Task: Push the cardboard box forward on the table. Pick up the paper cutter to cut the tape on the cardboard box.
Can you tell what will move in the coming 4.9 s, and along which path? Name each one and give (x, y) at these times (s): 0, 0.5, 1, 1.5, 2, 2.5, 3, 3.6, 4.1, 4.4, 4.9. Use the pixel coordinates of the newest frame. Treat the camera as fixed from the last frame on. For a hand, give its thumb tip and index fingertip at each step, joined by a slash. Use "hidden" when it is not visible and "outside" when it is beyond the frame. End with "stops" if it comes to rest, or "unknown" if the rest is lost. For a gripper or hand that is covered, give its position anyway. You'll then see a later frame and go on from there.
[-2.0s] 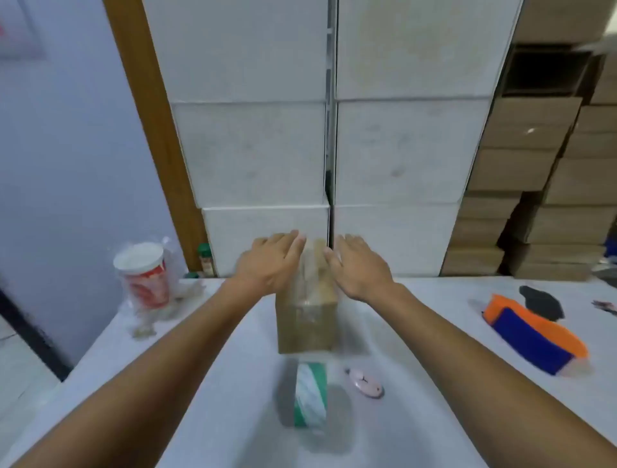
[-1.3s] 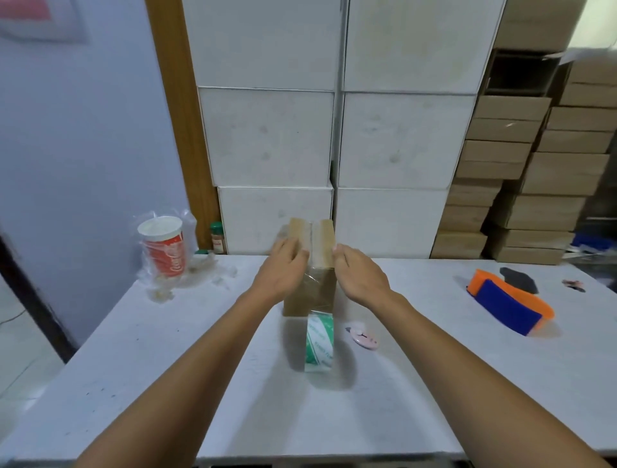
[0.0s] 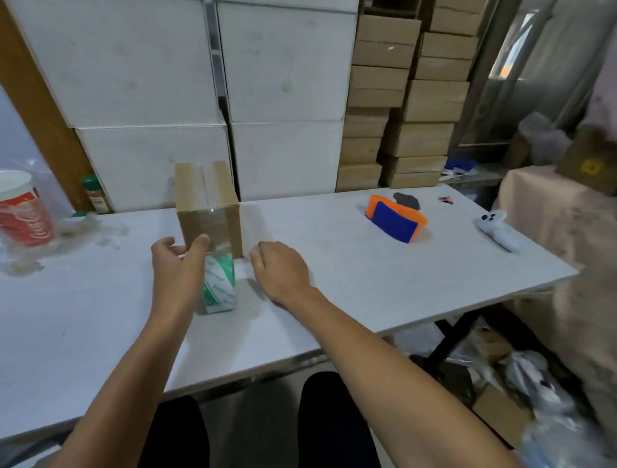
clear tape roll with green and white core: (218, 283) (218, 283) (218, 283) (218, 283) (218, 283) (218, 283) (218, 283) (221, 274) (195, 289) (188, 301) (188, 301)
small pink oval paper cutter: hidden (267, 264) (265, 261) (251, 219) (217, 219) (207, 217) hidden hidden hidden hidden hidden
left hand: (202, 235)/(174, 232) (214, 239)/(219, 245) (216, 234)/(223, 235) (210, 224)/(217, 227) (207, 227)/(214, 227) (204, 226)/(214, 226) (204, 226)/(216, 226) (191, 225)/(199, 224) (150, 260)/(142, 238) (139, 283)/(148, 270) (124, 286)/(135, 273)
right hand: (259, 248)/(262, 264) (264, 259)/(271, 263) (260, 256)/(265, 255) (243, 215)/(247, 220) (215, 218)/(208, 221) (205, 217)/(204, 218) (206, 214)/(205, 219) (222, 222)/(220, 223) (231, 245)/(229, 247) (237, 249)/(234, 251) (252, 259)/(248, 262)

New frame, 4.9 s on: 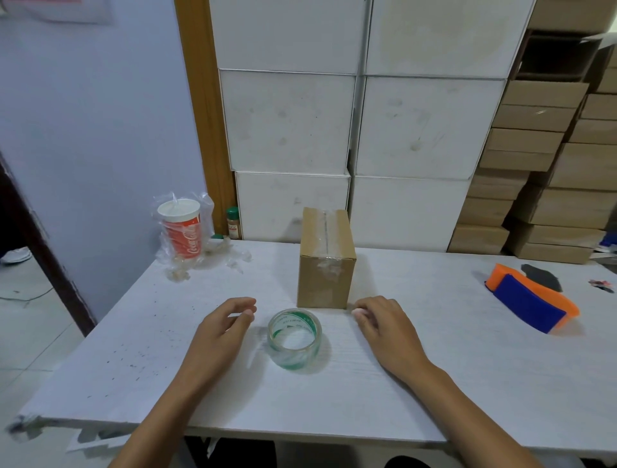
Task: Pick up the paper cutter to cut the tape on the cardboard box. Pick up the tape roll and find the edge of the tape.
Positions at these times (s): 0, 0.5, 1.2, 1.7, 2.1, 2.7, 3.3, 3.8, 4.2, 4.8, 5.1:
clear tape roll with green and white core: (294, 340) (294, 340) (294, 340) (294, 340) (294, 338) (294, 340) (309, 339) (312, 338) (316, 333) (319, 337) (322, 336)
left hand: (248, 312)/(258, 302) (249, 296)/(260, 290) (318, 269)/(321, 246) (315, 261)/(314, 232) (279, 305)/(294, 315) (285, 305)/(300, 315) (290, 312)/(300, 312) (301, 306)/(307, 310) (307, 307)/(312, 305) (301, 313)/(311, 311) (308, 311)/(322, 307)
right hand: (357, 311)/(353, 312) (354, 314)/(354, 300) (332, 267)/(330, 248) (335, 267)/(334, 245) (295, 322)/(298, 307) (314, 319)/(299, 311) (322, 316)/(309, 310) (324, 315)/(312, 309) (332, 313)/(321, 305) stops

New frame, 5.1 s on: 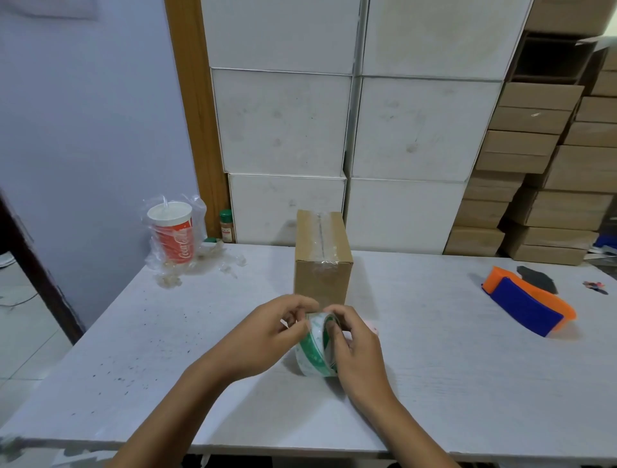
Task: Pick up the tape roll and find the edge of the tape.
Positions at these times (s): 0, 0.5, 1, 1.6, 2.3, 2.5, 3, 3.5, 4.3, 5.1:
left hand: (305, 319)/(319, 315) (331, 324)/(327, 320) (334, 312)/(325, 325) (330, 318)/(316, 325) (323, 324)/(315, 330) (322, 327)/(315, 333) (319, 325)/(314, 331) (329, 337)/(324, 324) (337, 330)/(323, 341) (338, 332)/(329, 329)

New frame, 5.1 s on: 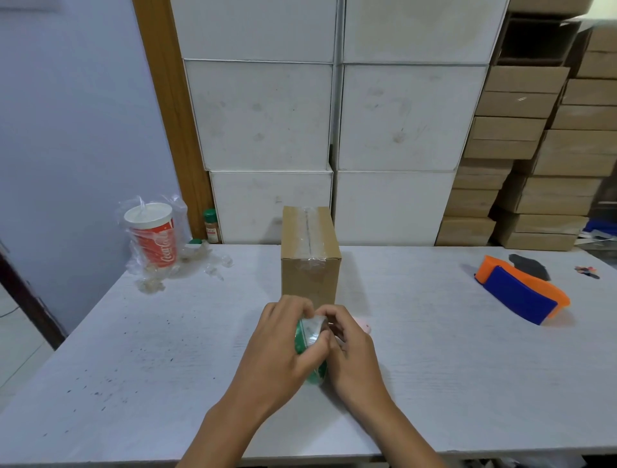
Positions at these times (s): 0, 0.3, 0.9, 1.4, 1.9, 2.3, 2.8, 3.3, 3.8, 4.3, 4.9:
clear tape roll with green and white core: (315, 350) (315, 351) (310, 348) (305, 350) (306, 352) (305, 352) (305, 355) (305, 354) (306, 355) (309, 347) (307, 332)
left hand: (327, 332)/(317, 329) (327, 332)/(317, 335) (329, 365)/(319, 318) (332, 372)/(311, 314) (320, 369)/(314, 320) (319, 369)/(315, 324) (312, 371)/(315, 324) (315, 367)/(314, 320) (333, 367)/(314, 317) (331, 361)/(314, 311) (323, 333)/(305, 295)
right hand: (322, 325)/(312, 320) (321, 325)/(311, 320) (338, 322)/(323, 315) (315, 335)/(311, 337) (294, 339)/(302, 337) (293, 335)/(299, 339) (295, 341)/(292, 335) (295, 338)/(290, 332) (300, 322)/(298, 326) (315, 332)/(310, 322) (321, 322)/(317, 314)

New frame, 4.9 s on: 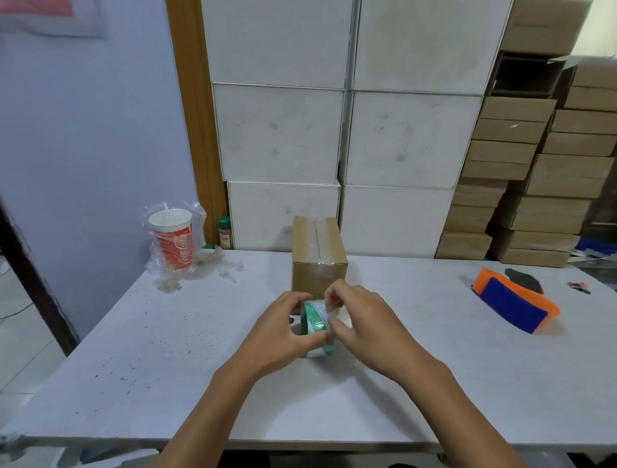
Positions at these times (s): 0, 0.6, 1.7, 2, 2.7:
left hand: (330, 330)/(314, 296) (330, 322)/(320, 283) (319, 312)/(316, 312) (313, 312)/(316, 309) (314, 312)/(317, 308)
right hand: (329, 318)/(327, 310) (332, 298)/(335, 292) (323, 310)/(322, 314) stops

